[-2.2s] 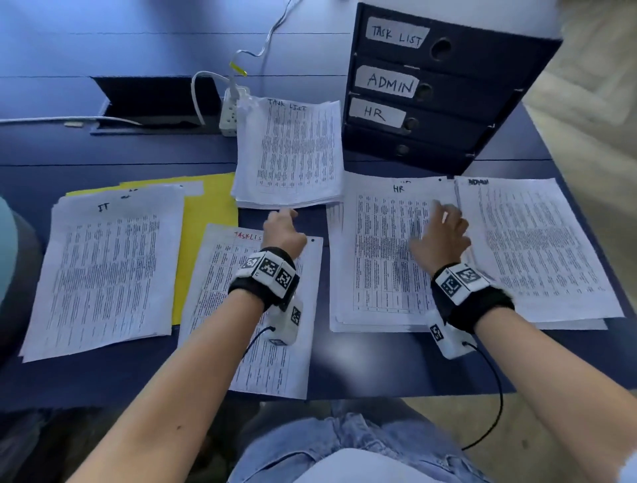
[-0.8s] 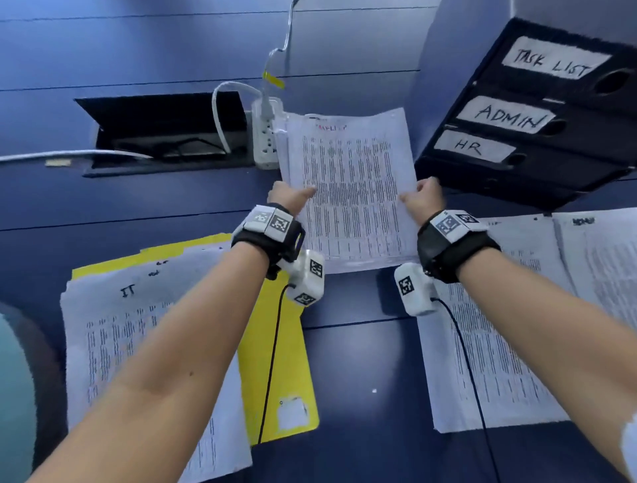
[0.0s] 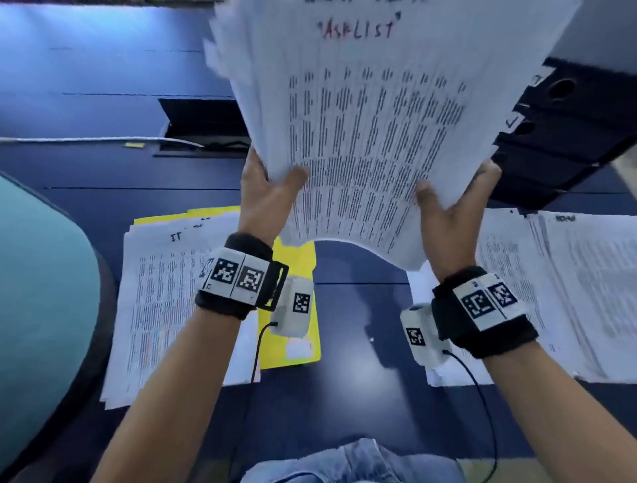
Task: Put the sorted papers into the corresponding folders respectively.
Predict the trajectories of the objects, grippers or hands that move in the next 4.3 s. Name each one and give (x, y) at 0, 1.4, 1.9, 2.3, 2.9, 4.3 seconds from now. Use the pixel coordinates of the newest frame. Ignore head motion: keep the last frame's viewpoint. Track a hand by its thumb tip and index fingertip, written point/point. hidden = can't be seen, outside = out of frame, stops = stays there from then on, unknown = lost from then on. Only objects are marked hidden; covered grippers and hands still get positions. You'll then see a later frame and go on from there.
task list paper stack: (368, 134) (373, 238) (368, 254) (348, 324) (336, 315) (300, 325)
IT paper stack: (171, 299) (171, 299) (171, 299) (171, 299) (184, 298) (191, 150)
left hand: (305, 168)/(288, 139) (324, 199)/(312, 183) (325, 238)/(322, 229) (326, 291)/(301, 291) (275, 261)/(250, 252) (78, 172)/(73, 169)
right hand: (423, 180)/(462, 159) (453, 207)/(475, 192) (435, 233)/(448, 229) (403, 308)/(411, 266) (361, 300)/(371, 276) (254, 204)/(263, 187)

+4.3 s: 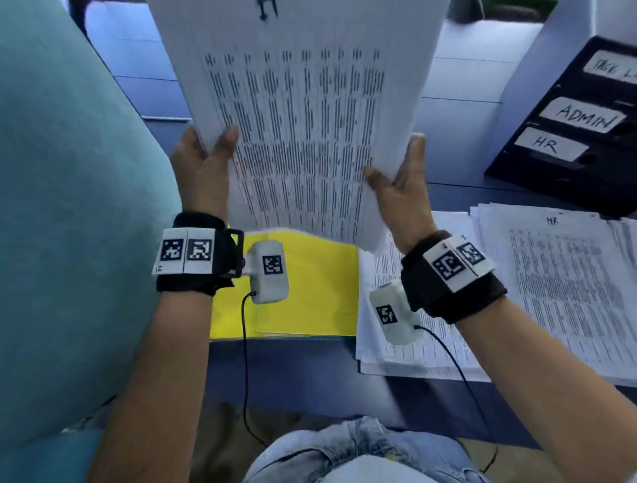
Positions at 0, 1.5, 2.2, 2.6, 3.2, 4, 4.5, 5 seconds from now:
task list paper stack: (403, 284) hidden (420, 220) (411, 189) stops
IT paper stack: (302, 124) (426, 306) (440, 318) (427, 270) (420, 277) (429, 282) stops
yellow folder labeled I.T: (304, 284) (304, 284) (304, 284) (320, 214) (313, 213) (310, 216) (287, 251) (283, 258)
left hand: (234, 127)/(225, 125) (378, 273)/(363, 261) (381, 295)/(358, 283) (374, 253)/(354, 246) (373, 249)/(341, 243) (280, 242)/(261, 226) (233, 277)/(211, 258) (258, 292)/(223, 274)
right hand: (369, 170)/(388, 152) (492, 290)/(485, 282) (496, 309)/(499, 313) (479, 263)/(478, 267) (472, 267)/(489, 245) (353, 280)/(350, 261) (340, 286)/(345, 270) (338, 280)/(345, 269)

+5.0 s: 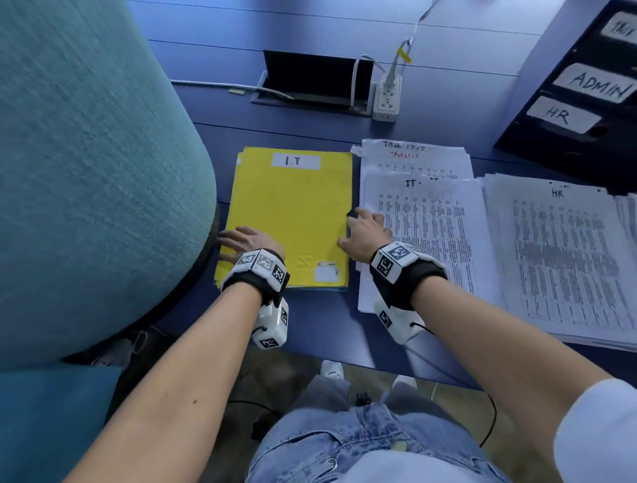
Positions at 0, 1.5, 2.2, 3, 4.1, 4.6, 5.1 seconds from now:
HR paper stack: (562, 259) (562, 259) (587, 250) outside (609, 235) outside outside
admin paper stack: (629, 219) (629, 219) (629, 219) (629, 219) (629, 219) outside outside
yellow folder labeled I.T: (291, 217) (259, 215) stops
left hand: (266, 246)/(234, 228) (512, 255)/(518, 216) (518, 262)/(514, 216) outside/(616, 146) (506, 240)/(486, 211) outside (627, 294)/(618, 247)
right hand: (342, 238)/(349, 229) (552, 205)/(582, 192) (606, 241)/(606, 238) outside (596, 258)/(597, 237) outside outside

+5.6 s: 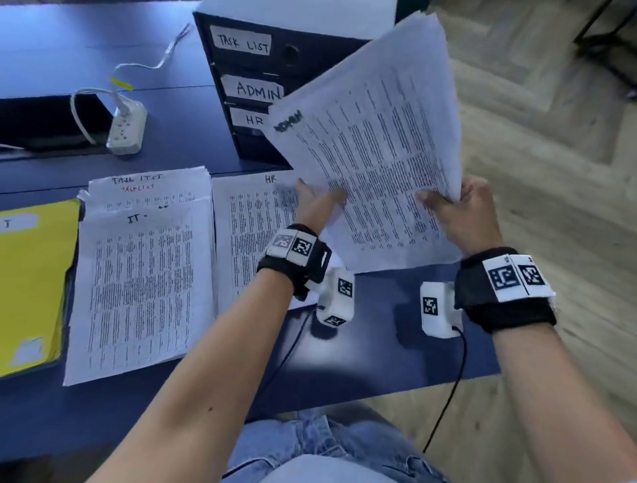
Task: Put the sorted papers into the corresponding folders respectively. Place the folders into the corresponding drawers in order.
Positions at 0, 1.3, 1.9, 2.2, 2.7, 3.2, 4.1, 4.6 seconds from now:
admin paper stack: (378, 159) (264, 195) (275, 215) (288, 282) (292, 290) (289, 284) stops
yellow folder labeled I.T: (32, 284) (32, 284) (32, 284) (32, 284) (32, 284) (32, 284) (56, 282) (45, 284)
left hand: (343, 194)/(306, 182) (202, 167)/(194, 152) (211, 194)/(183, 193) (232, 260)/(208, 247) (251, 289)/(239, 258) (229, 265)/(226, 245) outside outside
right hand: (417, 190)/(421, 191) (353, 171)/(355, 147) (355, 196)/(378, 168) (341, 262)/(334, 233) (299, 283)/(306, 245) (290, 274)/(300, 243) (37, 309)/(39, 314) (19, 299)/(48, 279)

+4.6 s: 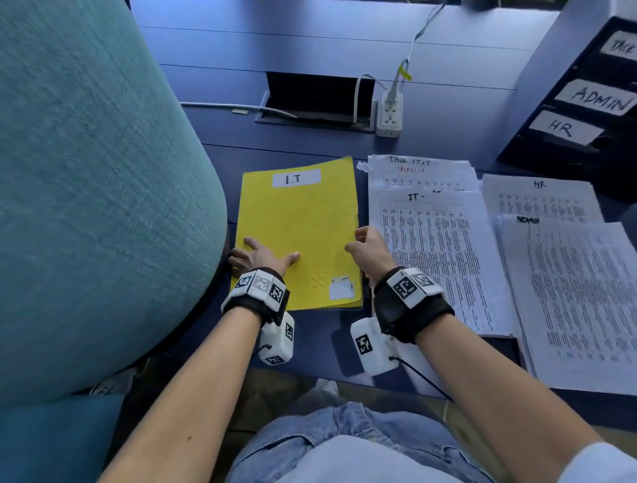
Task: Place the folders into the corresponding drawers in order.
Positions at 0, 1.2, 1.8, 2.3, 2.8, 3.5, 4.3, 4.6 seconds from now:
IT paper stack: (440, 257) (440, 257) (440, 257) (440, 257) (431, 265) (433, 257) (397, 249) (393, 252)
yellow folder labeled I.T: (299, 236) (269, 235) (274, 239) (305, 234) (315, 219) (307, 217) stops
left hand: (296, 253)/(242, 237) (223, 269)/(235, 288) (237, 282)/(267, 303) (368, 211)/(333, 204) (391, 240)/(347, 203) (394, 234)/(359, 210) (326, 205)/(314, 204) (351, 219)/(350, 218)
right hand: (345, 245)/(353, 234) (307, 266)/(303, 244) (328, 264)/(320, 250) (408, 214)/(402, 194) (405, 229)/(413, 194) (407, 188)/(400, 173) (433, 229)/(426, 213) (417, 236)/(406, 219)

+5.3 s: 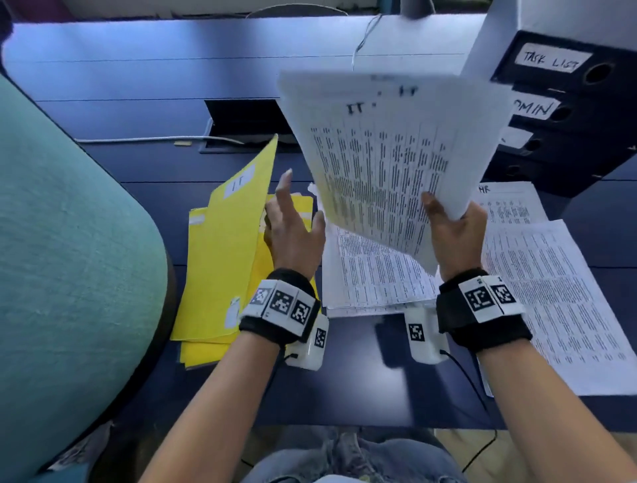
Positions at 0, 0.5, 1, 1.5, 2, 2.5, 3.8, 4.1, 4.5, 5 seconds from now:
IT paper stack: (388, 164) (365, 171) (271, 260) (259, 258) (299, 230) hidden hidden hidden hidden hidden
yellow folder labeled I.T: (234, 264) (234, 276) (169, 249) (186, 251) (227, 265) (257, 268) (252, 163) (261, 200) (332, 194) (560, 268)
left hand: (316, 212)/(285, 173) (256, 201)/(206, 164) (146, 240)/(130, 209) (161, 240)/(168, 217) (275, 270)/(272, 262) (234, 270)/(180, 255) (201, 197)/(189, 178) (220, 218)/(215, 200) (278, 180)/(278, 170) (500, 231)/(469, 224)
right hand: (419, 196)/(423, 210) (389, 195)/(390, 200) (297, 259)/(306, 259) (269, 256)/(281, 252) (306, 221)/(286, 250) (311, 264)/(310, 264) (328, 187)/(329, 175) (318, 199)/(339, 197) (408, 173)/(407, 160) (628, 239)/(627, 242)

